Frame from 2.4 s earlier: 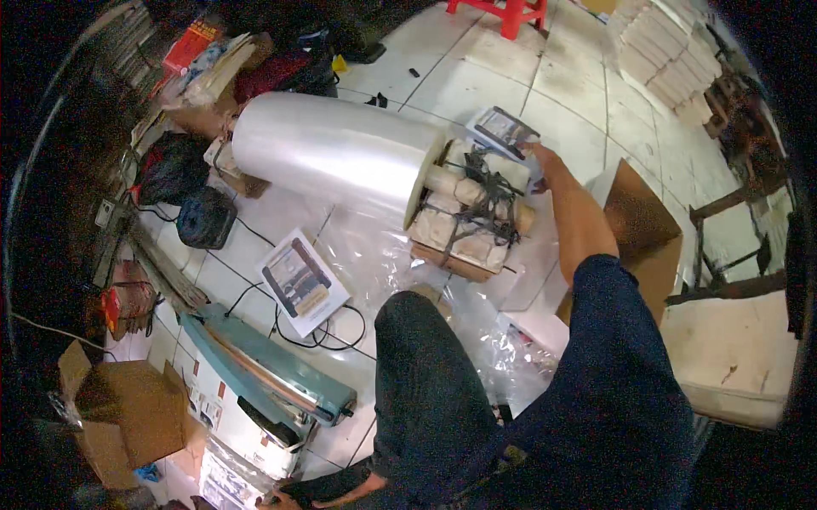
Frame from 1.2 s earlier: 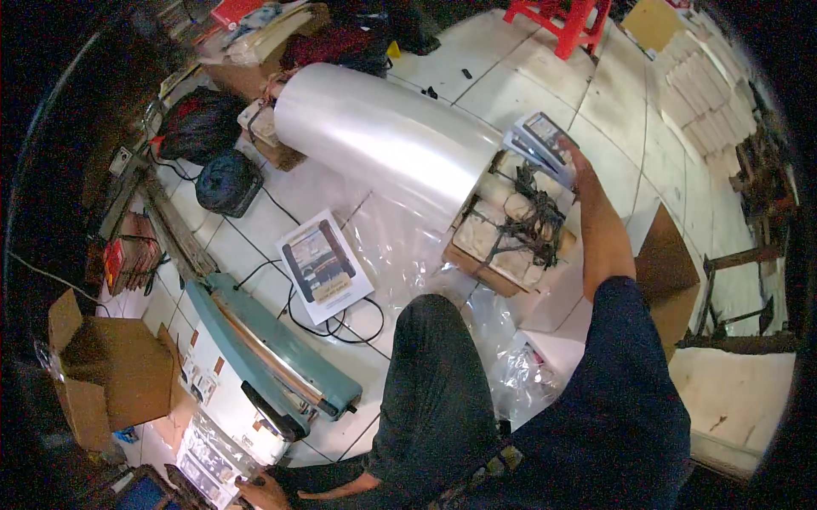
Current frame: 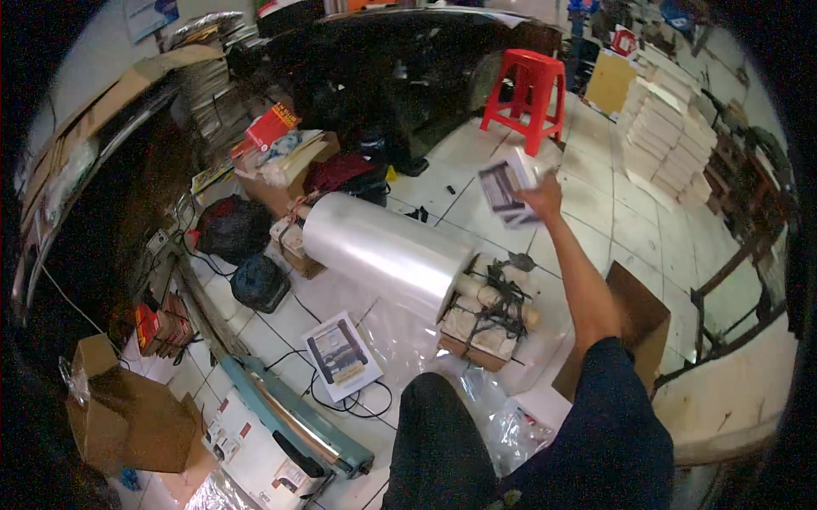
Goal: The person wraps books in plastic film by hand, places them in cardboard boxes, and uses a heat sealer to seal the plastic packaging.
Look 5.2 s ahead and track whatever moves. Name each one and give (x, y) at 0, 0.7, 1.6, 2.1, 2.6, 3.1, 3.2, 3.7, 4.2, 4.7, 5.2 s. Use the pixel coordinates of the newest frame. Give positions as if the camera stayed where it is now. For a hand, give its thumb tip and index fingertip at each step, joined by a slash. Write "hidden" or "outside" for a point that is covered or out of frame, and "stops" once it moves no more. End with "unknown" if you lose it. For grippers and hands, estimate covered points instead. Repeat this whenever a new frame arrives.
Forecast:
white paperback book with dark cover picture: (508, 189) (424, 493) (425, 507) outside outside (403, 496) (402, 490) outside (315, 504) outside outside
white paperback book with dark cover picture: (521, 186) outside outside stops
clear plastic wrapper: hidden hidden hidden (444, 499) outside (449, 489) (459, 488) outside (412, 488) outside (435, 478)
left hand: outside (401, 505)/(391, 487) outside/(372, 487) (434, 500)/(388, 475) outside (402, 497)/(404, 480) (398, 500)/(395, 484) outside outside/(298, 509) outside outside
right hand: (525, 192)/(553, 172) (452, 482)/(457, 446) (440, 484)/(428, 474) (460, 489)/(451, 485) (455, 494)/(456, 492) (442, 473)/(453, 468) (449, 486)/(462, 472) (495, 500)/(509, 493) (413, 481)/(397, 456) outside (435, 429)/(436, 424)

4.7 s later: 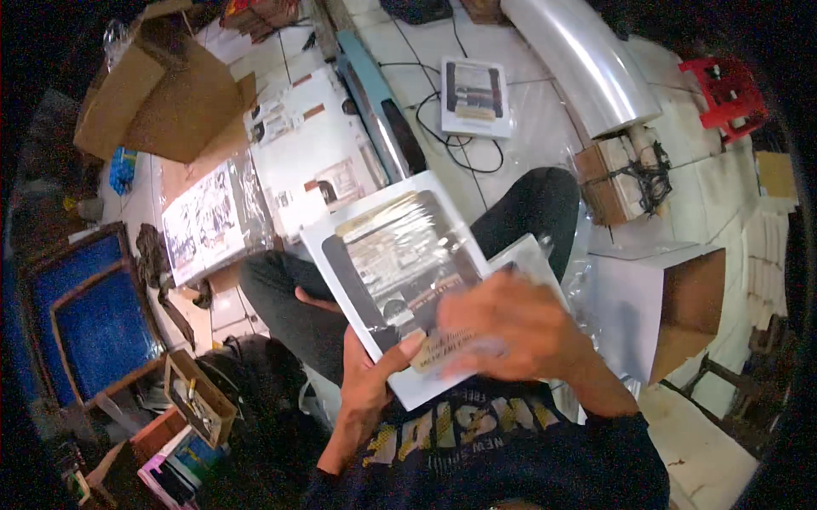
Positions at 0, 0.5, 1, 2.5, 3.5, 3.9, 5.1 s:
white paperback book with dark cover picture: (402, 283) (481, 301) (514, 126) (493, 106) stops
white paperback book with dark cover picture: (526, 265) (526, 265) (526, 265) (526, 265) (496, 253) (508, 291) (501, 283)
clear plastic wrapper: (440, 274) (557, 254) (617, 241) hidden hidden hidden hidden
clear plastic wrapper: hidden hidden hidden hidden hidden (498, 296) (500, 323)
left hand: (418, 335)/(397, 293) (460, 346)/(448, 296) (491, 126)/(477, 106) outside (440, 250)/(443, 229) (491, 308)/(471, 246) (492, 337)/(487, 298)
right hand: (455, 358)/(449, 304) (598, 195)/(603, 190) (611, 243)/(649, 215) (561, 267)/(594, 219) (510, 293)/(523, 257) (522, 291)/(512, 275) (512, 339)/(511, 300)

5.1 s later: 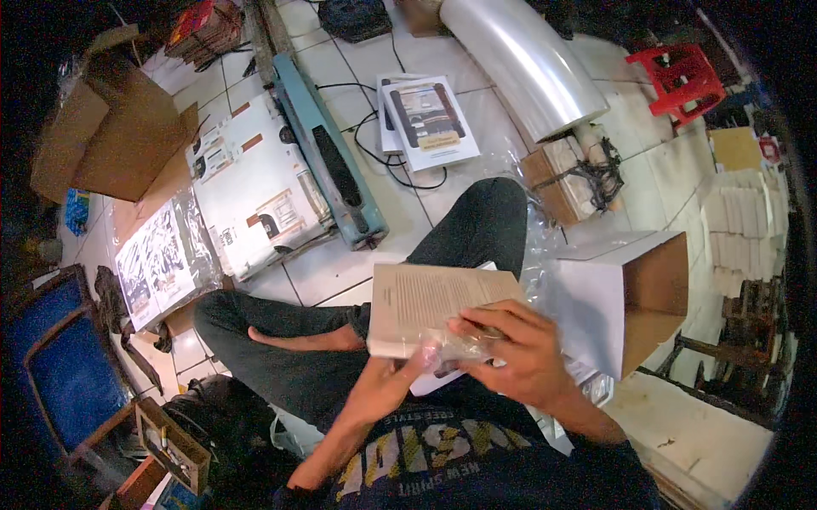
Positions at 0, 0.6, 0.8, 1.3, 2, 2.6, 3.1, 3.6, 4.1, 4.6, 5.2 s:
white paperback book with dark cover picture: (444, 310) (438, 304) (398, 317) (236, 235) (210, 233) (475, 79) (425, 100) (418, 98) stops
white paperback book with dark cover picture: (438, 379) (438, 379) (438, 379) (438, 379) (438, 379) (438, 379) (453, 326) (436, 292) (447, 302) (453, 300) (443, 277)
clear plastic wrapper: (453, 344) (523, 254) (574, 189) (548, 165) (382, 260) hidden hidden hidden hidden hidden hidden
left hand: (446, 360)/(437, 320) (429, 345)/(417, 311) (361, 350)/(348, 313) (190, 288)/(192, 261) (176, 291)/(185, 256) (356, 196)/(330, 129) (414, 352)/(403, 302) (379, 277)/(384, 267) (398, 269)/(404, 254) (412, 261)/(414, 239) (438, 310)/(361, 240)
right hand: (468, 358)/(462, 321) (557, 239)/(549, 245) (603, 169)/(604, 172) (603, 136)/(606, 125) (446, 231)/(431, 241) (509, 158)/(520, 117) (448, 163)/(437, 121) (498, 218)/(515, 189) (464, 293)/(510, 214) (483, 307)/(531, 231) (456, 295)/(455, 288)

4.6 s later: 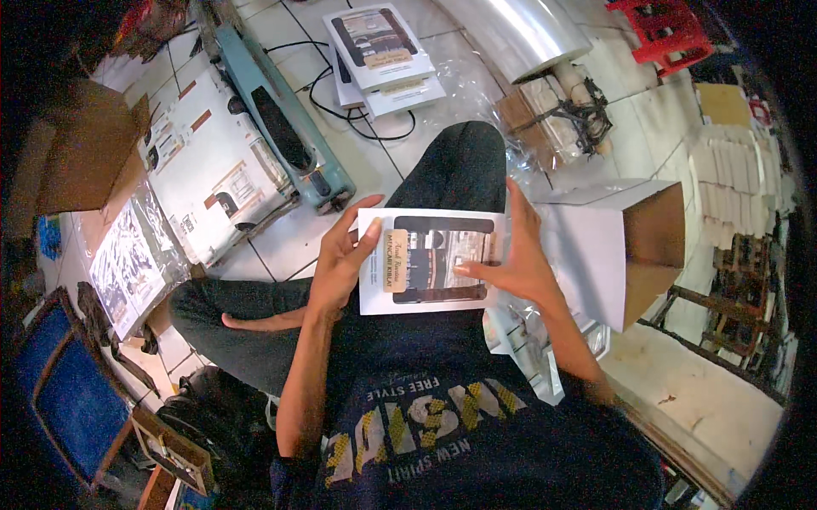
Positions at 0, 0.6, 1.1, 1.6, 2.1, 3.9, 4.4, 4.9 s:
white paperback book with dark cover picture: (430, 260) (416, 237) (418, 282) (442, 287) (443, 303) (406, 246) (407, 246) (409, 295)
clear plastic wrapper: hidden (417, 270) (395, 247) (395, 237) (373, 238) (397, 262) (440, 279) (477, 245)
left hand: (380, 221)/(382, 197) (413, 275)/(316, 207) (393, 249)/(405, 227) (368, 218)/(385, 222) (292, 218)/(308, 208) (396, 283)/(373, 243) (382, 258)/(367, 233) (368, 261)/(371, 238)
right hand: (465, 265)/(512, 179) (432, 256)/(430, 249) (422, 239)/(394, 193) (465, 310)/(429, 293) (430, 256)/(410, 209) (406, 273)/(415, 263) (439, 270)/(453, 273) (449, 245)/(458, 180)

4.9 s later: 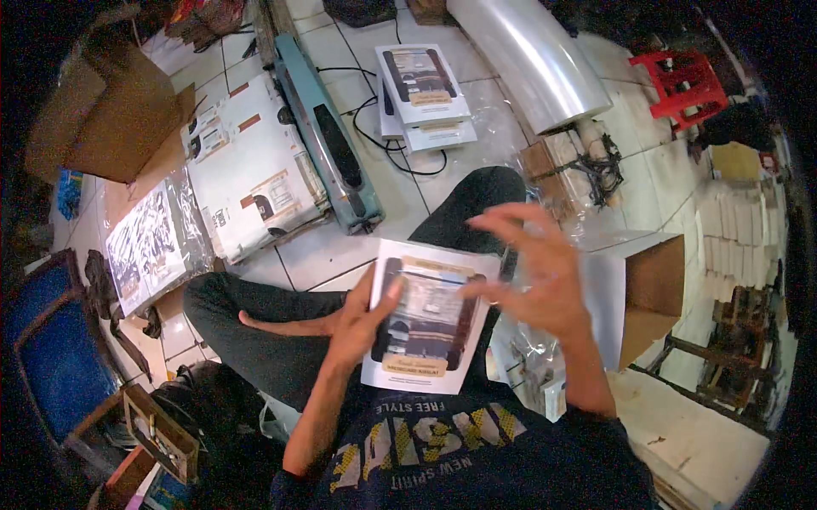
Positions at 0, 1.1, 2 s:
white paperback book with dark cover picture: (429, 316) (444, 304) (454, 308)
clear plastic wrapper: (500, 274) (571, 210) (521, 192)
left hand: (397, 279)/(400, 259) (436, 284)/(418, 256) (443, 300)/(420, 253)
right hand: (475, 272)/(491, 216) (616, 210)/(613, 190) (513, 238)/(514, 201)

